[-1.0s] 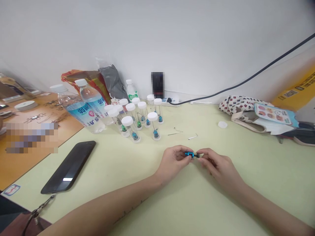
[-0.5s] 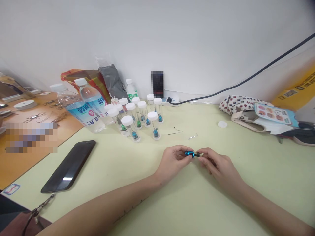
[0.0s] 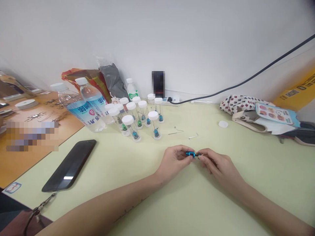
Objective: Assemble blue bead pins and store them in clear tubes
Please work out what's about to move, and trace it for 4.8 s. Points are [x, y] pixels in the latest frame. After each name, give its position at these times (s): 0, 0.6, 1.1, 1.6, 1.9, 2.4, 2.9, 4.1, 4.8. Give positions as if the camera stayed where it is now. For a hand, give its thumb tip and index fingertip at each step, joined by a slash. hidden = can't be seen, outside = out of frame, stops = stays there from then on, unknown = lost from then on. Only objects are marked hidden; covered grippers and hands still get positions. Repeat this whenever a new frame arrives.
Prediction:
right hand: [203, 157]/[198, 158] [202, 157]/[198, 154] [202, 158]/[198, 155] [202, 158]/[198, 155] [202, 158]/[198, 155] [202, 157]/[198, 155] [201, 158]/[197, 156] [202, 161]/[195, 152] [204, 162]/[196, 158]

